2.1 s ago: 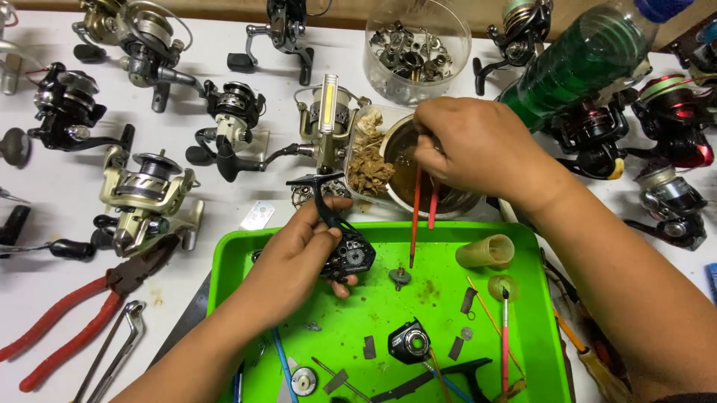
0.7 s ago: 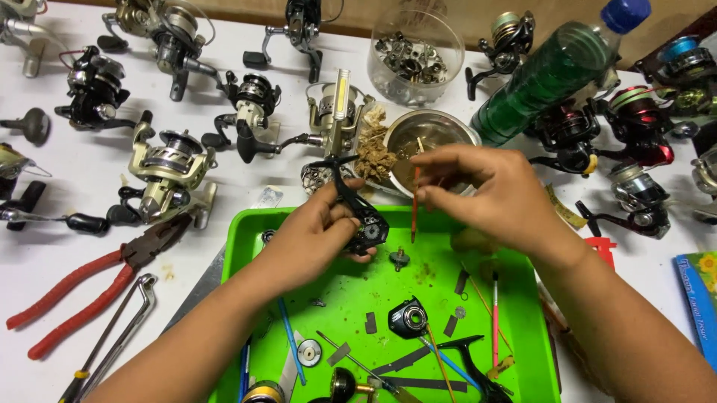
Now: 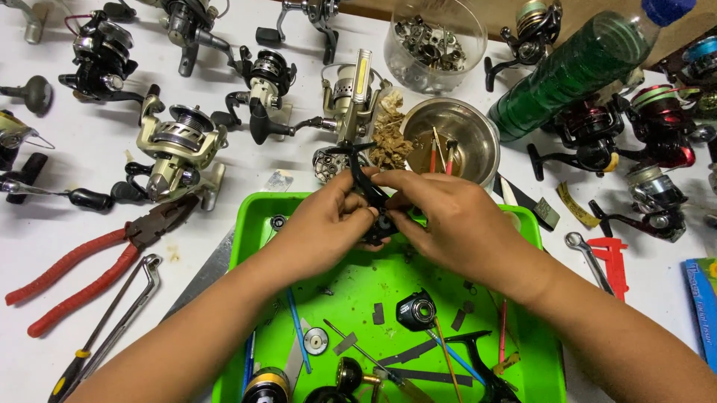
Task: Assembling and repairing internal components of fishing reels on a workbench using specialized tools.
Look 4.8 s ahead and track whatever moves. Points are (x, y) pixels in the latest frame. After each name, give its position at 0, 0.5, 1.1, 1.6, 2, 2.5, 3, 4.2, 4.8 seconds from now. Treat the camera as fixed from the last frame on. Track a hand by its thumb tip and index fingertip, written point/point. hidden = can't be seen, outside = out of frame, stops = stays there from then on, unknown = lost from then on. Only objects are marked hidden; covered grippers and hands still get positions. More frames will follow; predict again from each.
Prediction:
left hand: (376, 222)/(386, 180) (374, 214)/(383, 190) (369, 209)/(385, 177) (374, 218)/(391, 176) (368, 207)/(383, 177) (372, 213)/(385, 181) stops
right hand: (395, 213)/(370, 174) (392, 216)/(367, 176) (413, 214)/(401, 153) (464, 153)/(478, 157) (413, 233)/(401, 218) (412, 243)/(414, 240) (416, 241)/(418, 232) (401, 261)/(399, 239) (403, 216)/(395, 209)

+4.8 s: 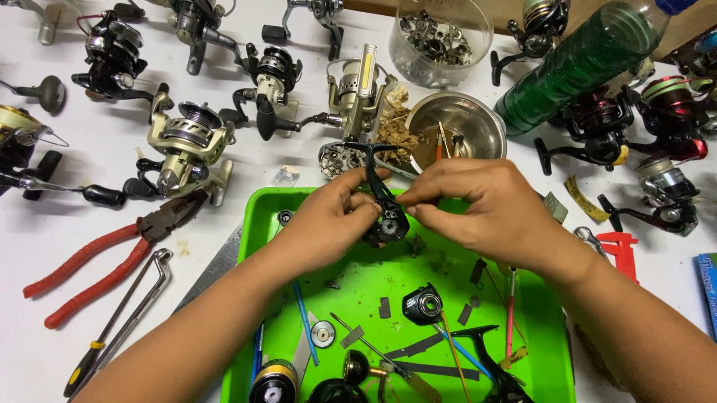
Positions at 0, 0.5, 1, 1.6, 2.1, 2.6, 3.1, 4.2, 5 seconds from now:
black fishing reel body: (383, 204) (378, 202) (376, 204) (371, 190) (380, 207) (380, 209) (388, 213) (369, 178) (371, 179)
left hand: (374, 209)/(393, 177) (374, 209)/(395, 177) (378, 210)/(382, 199) (380, 219)/(377, 206) (380, 218)/(385, 196) (381, 220)/(385, 199) (385, 222)/(396, 188) (371, 190)/(372, 160) (374, 191)/(374, 159)
right hand: (408, 209)/(400, 201) (398, 219)/(381, 194) (426, 223)/(369, 181) (421, 230)/(347, 181) (406, 225)/(374, 179) (400, 224)/(372, 182) (485, 240)/(482, 219) (497, 164)/(488, 144) (418, 148)/(419, 146)

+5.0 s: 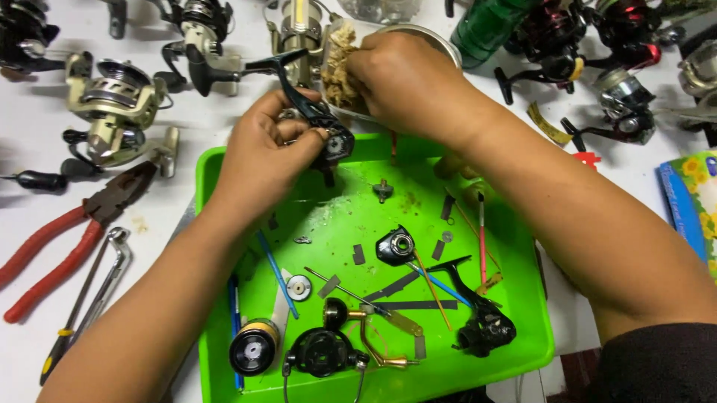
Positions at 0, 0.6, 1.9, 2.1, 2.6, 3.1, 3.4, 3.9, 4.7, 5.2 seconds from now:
black fishing reel body: (319, 121) (323, 124) (328, 129) (326, 130) (326, 130) (323, 128) (314, 116) (294, 104) (283, 100) (291, 105)
yellow and orange screwdriver: (568, 258) (568, 258) (630, 179) (486, 153) (438, 158) (468, 224) (450, 238) (451, 227) stops
crumpled stained tissue: (342, 78) (346, 81) (346, 81) (346, 81) (346, 81) (346, 81) (346, 81) (342, 83) (304, 93) (308, 94)
left hand: (324, 132)/(320, 99) (323, 132)/(320, 102) (330, 140)/(327, 113) (324, 142)/(323, 110) (325, 142)/(327, 109) (325, 137)/(323, 110) (313, 127)/(305, 97) (299, 120)/(291, 86) (294, 121)/(288, 95) (299, 120)/(291, 97)
right hand: (369, 85)/(370, 84) (564, 99)/(554, 47) (679, 224)/(670, 180) (527, 187)/(511, 146) (469, 183)/(446, 154) (492, 250)/(478, 217) (467, 268)/(460, 238) (371, 102)/(372, 88) (310, 112)/(316, 109) (326, 102)/(331, 94)

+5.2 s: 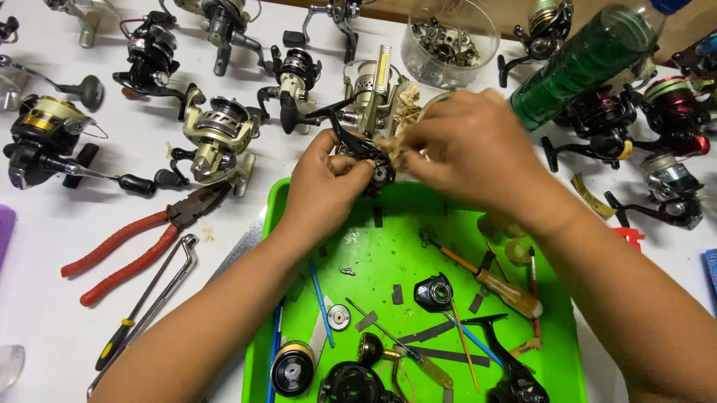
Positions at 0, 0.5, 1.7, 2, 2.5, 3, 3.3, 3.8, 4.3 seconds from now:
black fishing reel body: (364, 152) (367, 150) (364, 150) (363, 150) (363, 147) (366, 150) (370, 153) (382, 165) (390, 175)
crumpled stained tissue: (393, 150) (413, 131) (400, 133) (400, 133) (400, 133) (400, 133) (408, 140) (411, 146) (411, 146)
left hand: (370, 165)/(365, 145) (368, 164)/(366, 140) (368, 162)/(365, 138) (368, 165)/(365, 140) (369, 167)/(367, 141) (370, 164)/(367, 138) (371, 162)/(364, 144) (381, 173)/(375, 154) (393, 189)/(390, 157)
right hand: (400, 155)/(404, 149) (434, 125)/(433, 120) (406, 174)/(391, 164) (399, 174)/(394, 169) (390, 173)/(405, 172) (421, 138)/(418, 136) (411, 122)/(417, 122) (591, 207)/(574, 146) (505, 302)/(514, 288)

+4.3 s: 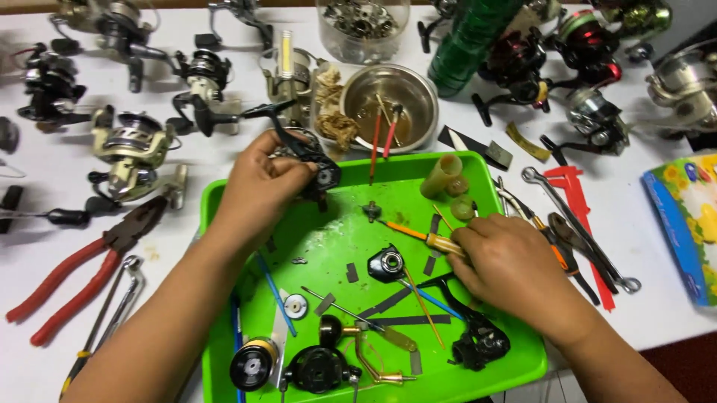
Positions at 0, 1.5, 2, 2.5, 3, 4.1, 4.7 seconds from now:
yellow and orange screwdriver: (441, 244) (384, 202) (386, 210) (392, 207) (390, 206) (387, 199) (387, 199)
right hand: (451, 259)/(458, 243) (404, 215)/(392, 197) (399, 224)/(397, 207) (394, 219)/(404, 206) (405, 225)/(411, 207) (399, 228)/(409, 189) (403, 223)/(403, 199)

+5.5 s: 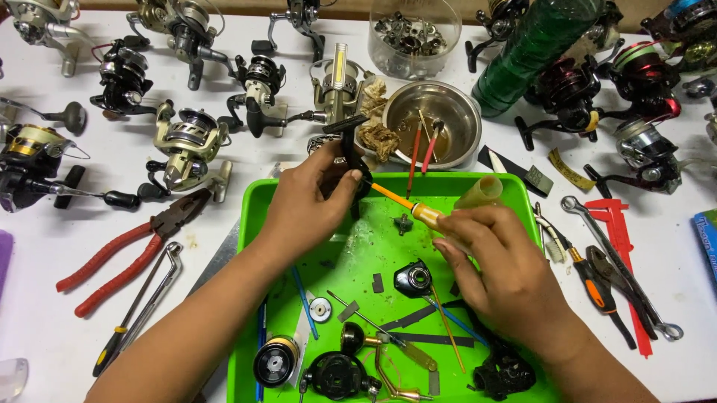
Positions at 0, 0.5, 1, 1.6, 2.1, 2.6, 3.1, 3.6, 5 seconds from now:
black fishing reel body: (352, 154) (356, 154) (356, 154) (352, 156) (361, 169) (369, 181) (357, 165) (362, 169) (370, 184)
yellow and orange screwdriver: (428, 216) (428, 223) (428, 223) (431, 221) (434, 228) (433, 232) (428, 225) (421, 229) (491, 294)
left hand: (355, 175)/(357, 154) (358, 178)/(352, 146) (358, 177)/(359, 156) (355, 180)/(360, 155) (357, 187)/(368, 159) (365, 190)/(377, 163) (357, 184)/(367, 161) (358, 181)/(369, 159) (367, 182)/(377, 162)
right hand: (443, 243)/(443, 220) (431, 254)/(439, 223) (432, 239)/(426, 219) (431, 232)/(427, 213) (427, 239)/(418, 219) (436, 235)/(420, 215) (421, 233)/(423, 217) (416, 235)/(406, 209) (486, 311)/(482, 280)

